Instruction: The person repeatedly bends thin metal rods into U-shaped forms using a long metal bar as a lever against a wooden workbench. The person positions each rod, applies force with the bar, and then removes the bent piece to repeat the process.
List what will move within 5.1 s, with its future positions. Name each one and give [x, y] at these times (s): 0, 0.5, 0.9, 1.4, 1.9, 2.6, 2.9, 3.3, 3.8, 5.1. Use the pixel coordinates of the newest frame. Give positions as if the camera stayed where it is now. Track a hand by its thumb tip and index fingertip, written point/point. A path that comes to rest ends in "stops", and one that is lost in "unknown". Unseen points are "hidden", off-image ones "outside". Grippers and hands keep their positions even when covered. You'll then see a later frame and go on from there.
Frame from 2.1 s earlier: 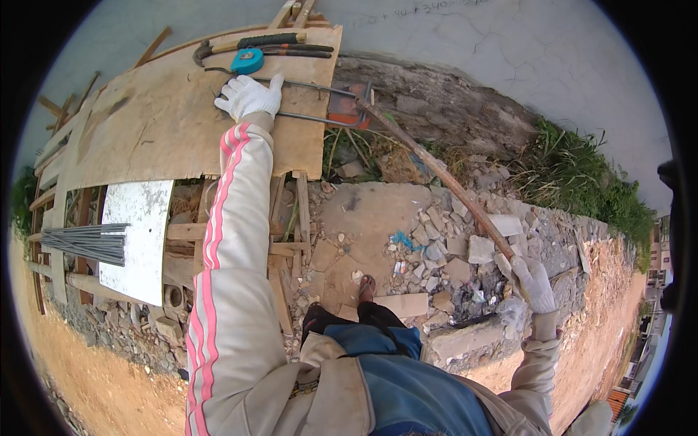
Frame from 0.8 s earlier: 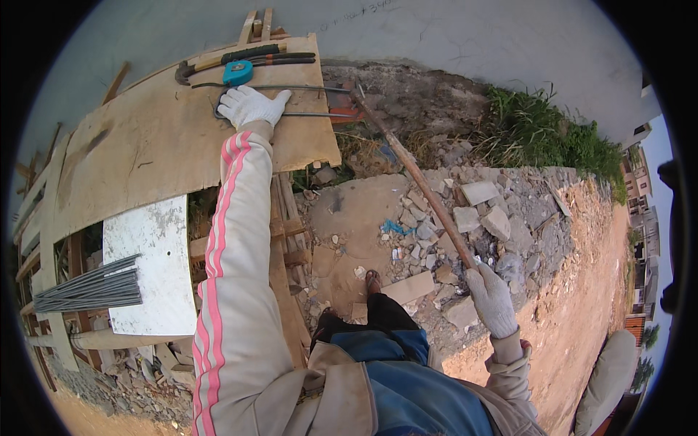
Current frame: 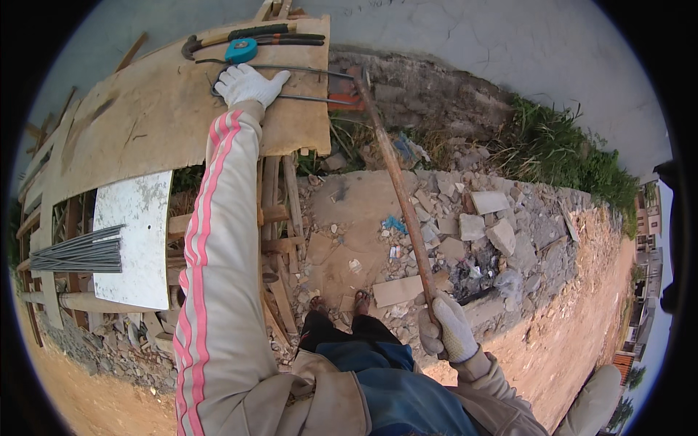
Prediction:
long rusty metal bending bar: [401, 194] [420, 188] [404, 192] [382, 197] [342, 200] [384, 202] [494, 113] [420, 90] [351, 61] [350, 66]
thin metal rod bent into a rectangular loop: [288, 84] [286, 83] [287, 83] [289, 83] [288, 81] [290, 83] [286, 84] [277, 97] [265, 118] [334, 155]
left hand: [284, 75]/[239, 68] [283, 75]/[237, 69] [283, 76]/[239, 69] [287, 74]/[241, 66] [288, 73]/[244, 64] [271, 68]/[245, 65] [237, 75]/[221, 74] [214, 95]/[200, 94] [200, 111]/[183, 111] [311, 228]/[300, 225]
right hand: [442, 298]/[420, 301] [474, 281]/[454, 290] [446, 295]/[425, 305] [391, 317]/[380, 321] [310, 310]/[305, 318] [372, 324]/[367, 320] [418, 246]/[421, 240] [416, 127]/[419, 133] [350, 76]/[354, 82] [367, 92]/[370, 93]

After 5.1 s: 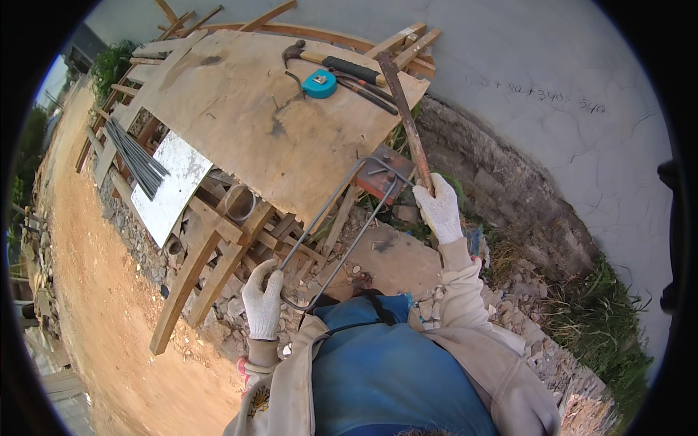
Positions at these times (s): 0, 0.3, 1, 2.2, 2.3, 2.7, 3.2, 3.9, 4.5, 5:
long rusty metal bending bar: [417, 150] [413, 151] [420, 155] [475, 199] [474, 197] [480, 182] [479, 179] [482, 182] [474, 234] [475, 241]
thin metal rod bent into a rectangular loop: [341, 229] [336, 221] [336, 219] [333, 214] [332, 215] [330, 215] [330, 214] [330, 212] [333, 212] [338, 219]
left hand: [276, 273]/[274, 264] [274, 252]/[272, 249] [280, 236]/[275, 238] [268, 239]/[266, 248] [268, 239]/[266, 248] [268, 238]/[266, 247] [267, 241]/[264, 248] [268, 237]/[267, 247] [272, 229]/[277, 238] [284, 231]/[291, 242]
right hand: [416, 187]/[422, 188] [414, 186]/[422, 189] [412, 182]/[420, 189] [498, 210]/[507, 212] [497, 208]/[507, 210] [495, 186]/[505, 184] [495, 182]/[503, 179] [493, 189]/[511, 182] [476, 246]/[491, 254] [475, 258]/[485, 269]

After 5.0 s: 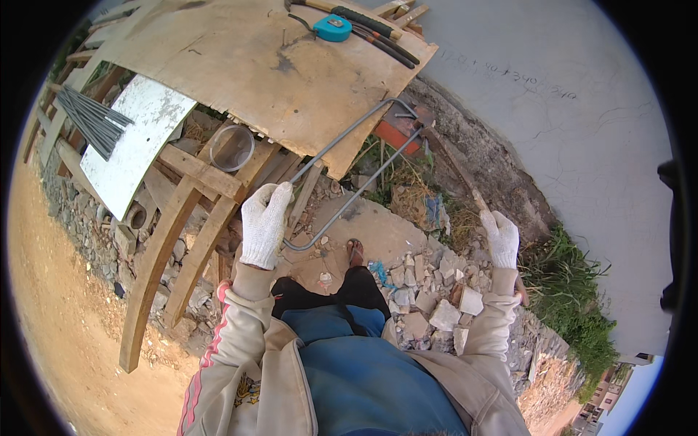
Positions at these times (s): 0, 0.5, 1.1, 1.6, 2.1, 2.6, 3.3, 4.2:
long rusty metal bending bar: [477, 196] [455, 212] [479, 204] [481, 228] [447, 245] [460, 244] [463, 263] [394, 264]
left hand: [285, 185]/[290, 199] [287, 182]/[292, 197] [278, 182]/[283, 197] [283, 177]/[286, 195] [290, 177]/[294, 193] [291, 172]/[297, 188] [289, 171]/[294, 186] [296, 176]/[304, 194]
right hand: [480, 212]/[485, 224] [455, 227]/[452, 235] [497, 233]/[496, 228] [517, 303]/[511, 321] [457, 328]/[448, 338] [473, 318]/[468, 328] [475, 338]/[467, 335] [368, 356]/[361, 348]

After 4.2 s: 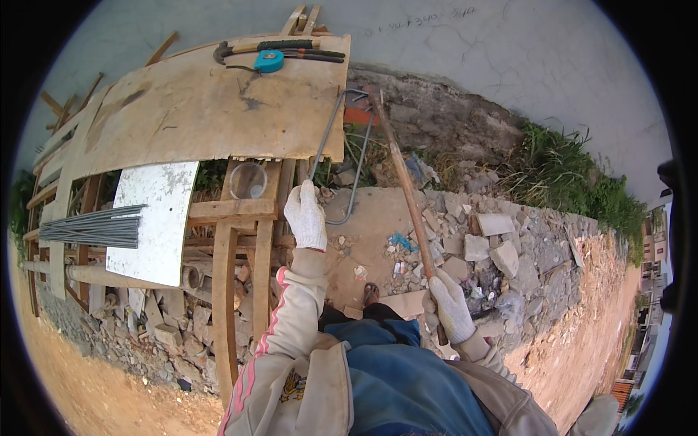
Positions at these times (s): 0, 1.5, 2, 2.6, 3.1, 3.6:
long rusty metal bending bar: [411, 202] [441, 205] [416, 213] [366, 218] [425, 216] [474, 184]
thin metal rod bent into a rectangular loop: [340, 156] [340, 154] [341, 155] [341, 155] [348, 150] [378, 150]
left hand: [305, 180]/[317, 191] [304, 179]/[314, 189] [305, 178]/[315, 188] [307, 177]/[319, 187] [315, 169]/[323, 180] [316, 189]/[329, 200]
right hand: [434, 280]/[425, 279] [472, 267]/[461, 265] [436, 281]/[428, 283] [362, 283]/[356, 279] [436, 275]/[426, 269] [456, 252]/[459, 252]

